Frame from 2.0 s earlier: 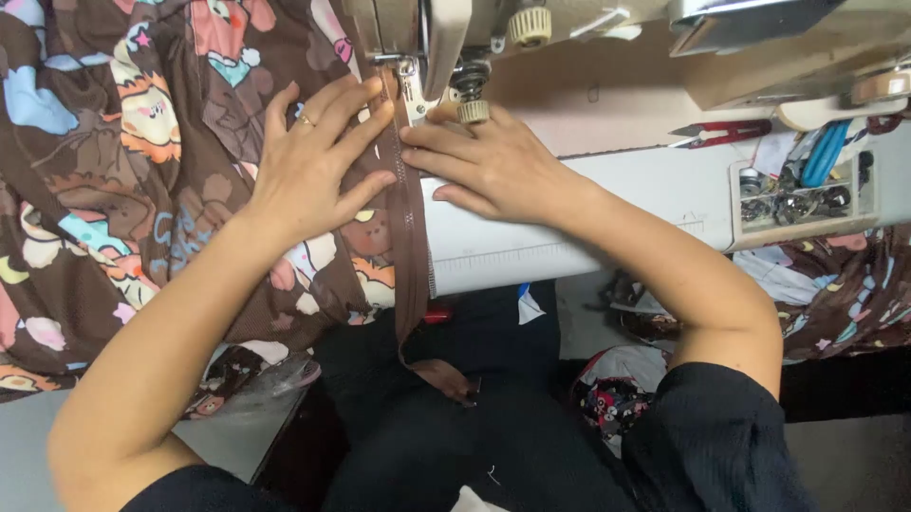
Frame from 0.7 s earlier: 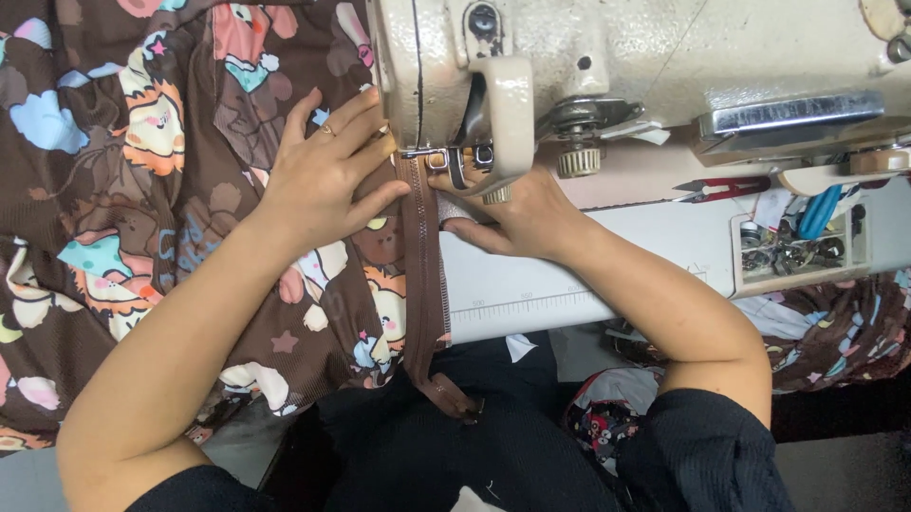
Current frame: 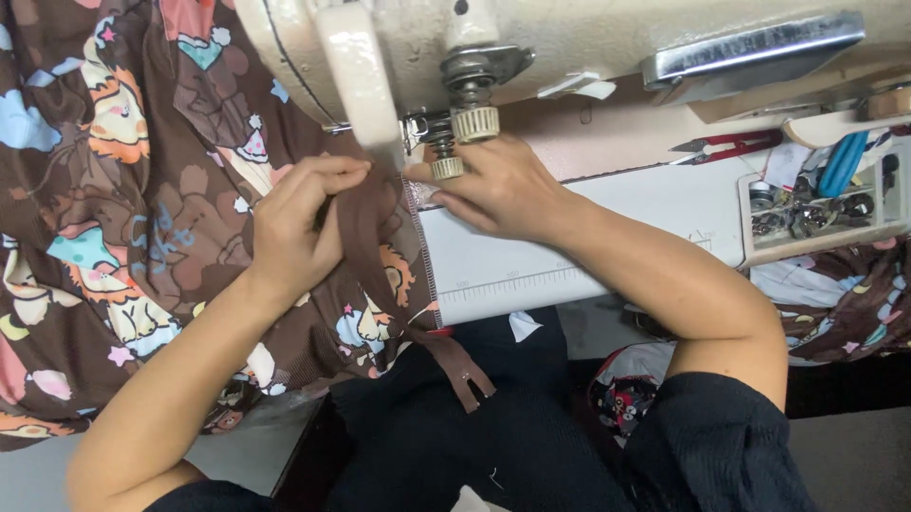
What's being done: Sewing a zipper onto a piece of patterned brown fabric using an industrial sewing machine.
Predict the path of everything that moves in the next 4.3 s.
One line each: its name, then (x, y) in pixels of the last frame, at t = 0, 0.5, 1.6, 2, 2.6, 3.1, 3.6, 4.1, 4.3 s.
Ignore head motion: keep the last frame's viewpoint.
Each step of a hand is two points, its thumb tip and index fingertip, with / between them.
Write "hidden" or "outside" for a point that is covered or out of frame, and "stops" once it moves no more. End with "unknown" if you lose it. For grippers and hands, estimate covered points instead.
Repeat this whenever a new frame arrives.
brown cartoon-print fabric: (185, 192) (190, 188) (189, 193) (192, 194) (197, 207) (263, 281) (266, 311) (263, 333) (258, 330)
brown zipper: (382, 277) (412, 280) (404, 266) (407, 259) (426, 257) (413, 266) (418, 288) (414, 308) (408, 304)
left hand: (351, 186)/(369, 177) (378, 194)/(393, 178) (379, 164)/(380, 160) (384, 186)/(387, 162) (415, 245)/(404, 189) (403, 348)/(429, 337) (408, 373)/(430, 364) (390, 394)/(419, 392) (399, 393)/(419, 393)
right hand: (434, 195)/(433, 182) (431, 194)/(421, 176) (435, 216)/(409, 197) (436, 217)/(408, 202) (437, 220)/(416, 199) (449, 399)/(419, 370) (427, 377)/(433, 383) (455, 332)/(437, 334) (427, 339)/(422, 351)

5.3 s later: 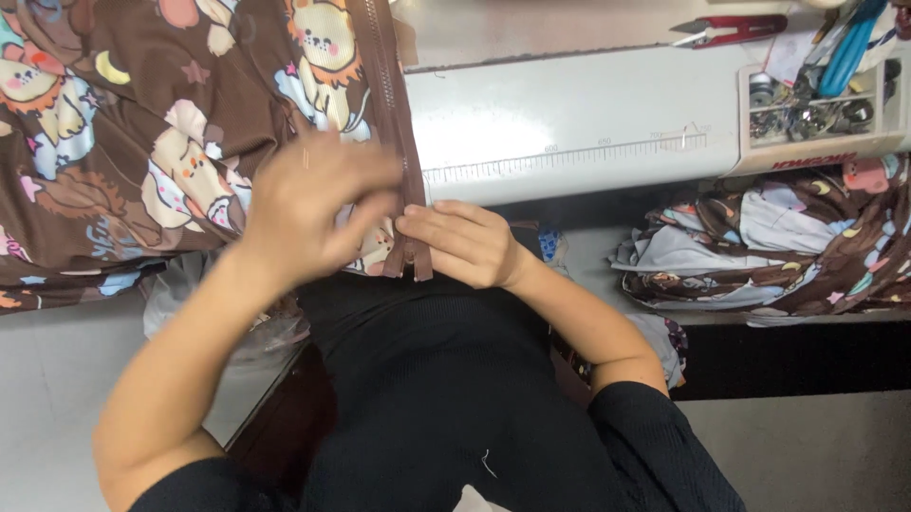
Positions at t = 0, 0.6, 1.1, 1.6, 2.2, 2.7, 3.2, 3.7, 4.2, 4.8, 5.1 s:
brown cartoon-print fabric: (199, 142) (166, 58) outside outside outside outside (110, 37) (123, 1) outside outside outside
brown zipper: (396, 135) (386, 75) (376, 53) (376, 36) (382, 69) (383, 56) (375, 46) (381, 37) (385, 48) (377, 28) (376, 22)
left hand: (394, 195)/(399, 172) (379, 102)/(388, 64) (364, 38)/(375, 22) (360, 3)/outside (346, 36)/(369, 16) (356, 40)/(361, 26) (347, 41)/(352, 30) (377, 94)/(383, 63) (382, 85)/(381, 88) (366, 25)/(367, 21) (356, 23)/(364, 36)
right hand: (413, 254)/(411, 251) (411, 213)/(413, 217) (391, 130)/(381, 130) (392, 70)/(399, 84) (414, 64)/(417, 86) (432, 19)/(382, 5) (444, 31)/(446, 20) (469, 20)/outside (426, 37)/(423, 22) (423, 32)/(443, 47) (430, 44)/(450, 57)

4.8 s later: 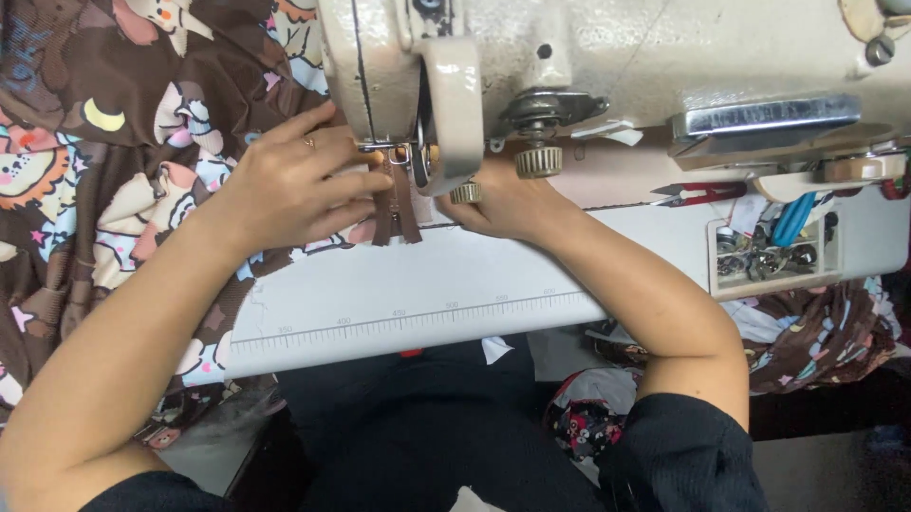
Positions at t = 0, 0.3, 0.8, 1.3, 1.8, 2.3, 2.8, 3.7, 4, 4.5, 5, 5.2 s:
brown cartoon-print fabric: (142, 178) (136, 182) (147, 166) (136, 171) (136, 165) (135, 164) (120, 174) (123, 175) (127, 168) (120, 168) stops
brown zipper: (394, 199) (394, 198) (398, 223) (397, 193) (392, 194) (396, 184) (390, 174) (391, 184) (397, 185) hidden hidden hidden
left hand: (385, 197)/(385, 192) (377, 200)/(383, 210) (384, 205)/(385, 217) (374, 184)/(376, 185) (368, 173)/(373, 179) (371, 184)/(373, 186) (364, 150)/(360, 156) (370, 174)/(361, 174) (376, 180)/(372, 181) (360, 176)/(356, 177) (359, 167)/(355, 159) (361, 160)/(355, 159)
right hand: (433, 190)/(449, 197) (438, 198)/(455, 206) (434, 205)/(460, 208) (429, 195)/(452, 204) (434, 192)/(459, 200) (431, 197)/(461, 204) (425, 197)/(452, 208) (417, 211)/(427, 211) (416, 204)/(444, 218) (411, 205)/(394, 197) (417, 206)/(398, 191) (418, 209)/(401, 195)

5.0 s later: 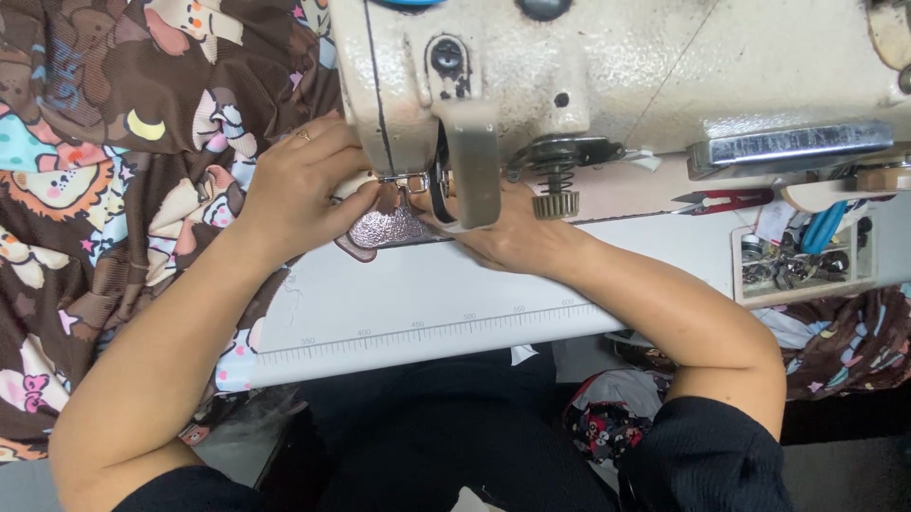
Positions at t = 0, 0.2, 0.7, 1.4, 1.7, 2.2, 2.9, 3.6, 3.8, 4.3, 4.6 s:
left hand: (377, 179)/(373, 172) (379, 172)/(373, 171) (372, 151)/(370, 129) (371, 148)/(367, 133) (388, 177)/(380, 169) (391, 181)/(382, 178) (397, 187)/(388, 191) (396, 180)/(377, 179) (397, 178)/(381, 174) (388, 175)/(372, 180) (383, 173)/(369, 182)
right hand: (434, 219)/(416, 205) (436, 222)/(419, 209) (449, 214)/(419, 200) (438, 221)/(418, 197) (438, 220)/(418, 199) (439, 210)/(448, 209) (450, 208)/(464, 217) (443, 209)/(420, 197) (440, 210)/(406, 193) (452, 221)/(425, 197) (451, 220)/(427, 199)

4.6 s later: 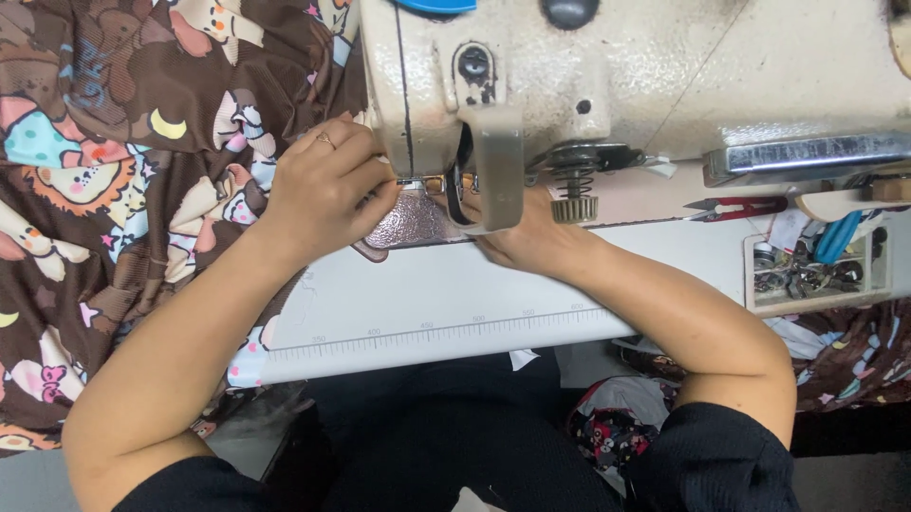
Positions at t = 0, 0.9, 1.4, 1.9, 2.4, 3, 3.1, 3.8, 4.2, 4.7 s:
brown cartoon-print fabric: (168, 185) (164, 180) (167, 182) (167, 182) (169, 188) (161, 222) (155, 247) (183, 295) (189, 292) (193, 294)
brown zipper: hidden hidden hidden hidden hidden (376, 140) (358, 174) (387, 226) (392, 233) (394, 234)
left hand: (397, 172)/(382, 180) (388, 167)/(378, 174) (383, 152)/(377, 158) (386, 145)/(379, 151) (393, 141)/(383, 149) (331, 170)/(349, 159) (321, 223)/(348, 216) (363, 299)/(365, 280) (366, 315)/(376, 306) (367, 317)/(390, 315)
right hand: (463, 219)/(440, 198) (457, 221)/(425, 202) (464, 229)/(424, 200) (459, 224)/(416, 193) (471, 198)/(447, 170) (490, 188)/(476, 180) (467, 224)/(459, 222) (417, 315)/(404, 304) (424, 308)/(419, 309) (426, 308)/(425, 311)

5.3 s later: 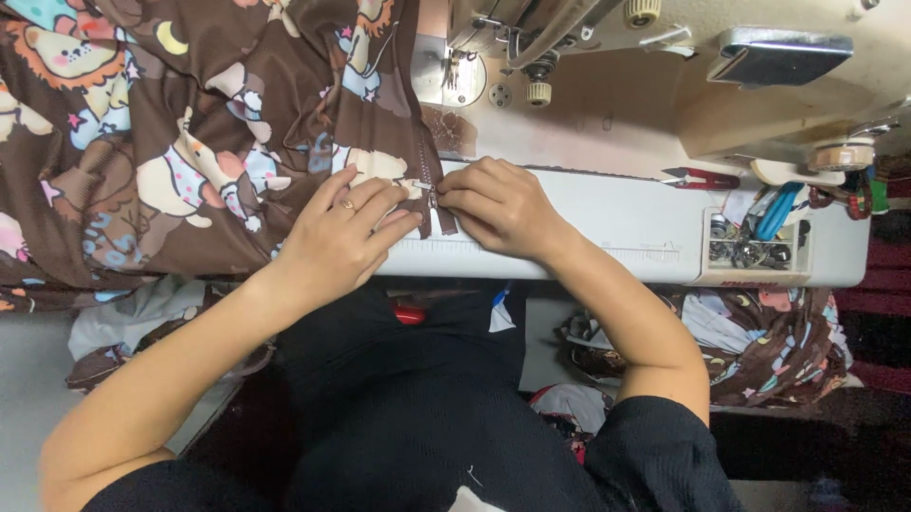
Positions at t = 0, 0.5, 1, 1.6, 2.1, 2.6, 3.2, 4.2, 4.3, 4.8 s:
brown cartoon-print fabric: (214, 142) (96, 171) (100, 188) (45, 330) (190, 372) (117, 182) (217, 175) (217, 177) (225, 179) (259, 178)
brown zipper: (421, 128) (385, 80) (344, 57) hidden hidden hidden hidden outside outside (37, 116)
left hand: (391, 228)/(413, 219) (426, 277)/(384, 229) (325, 306)/(352, 272) (272, 300)/(276, 280) (16, 418)/(79, 338) outside (156, 19)/outside outside outside (378, 53)/outside
right hand: (444, 201)/(442, 206) (359, 212)/(349, 209) (141, 237)/(127, 210) (121, 317)/(81, 293) (93, 180)/(83, 190) (427, 454)/(402, 405) (414, 432)/(406, 423) (396, 204)/(342, 185) (396, 218)/(390, 183) (466, 276)/(465, 240)

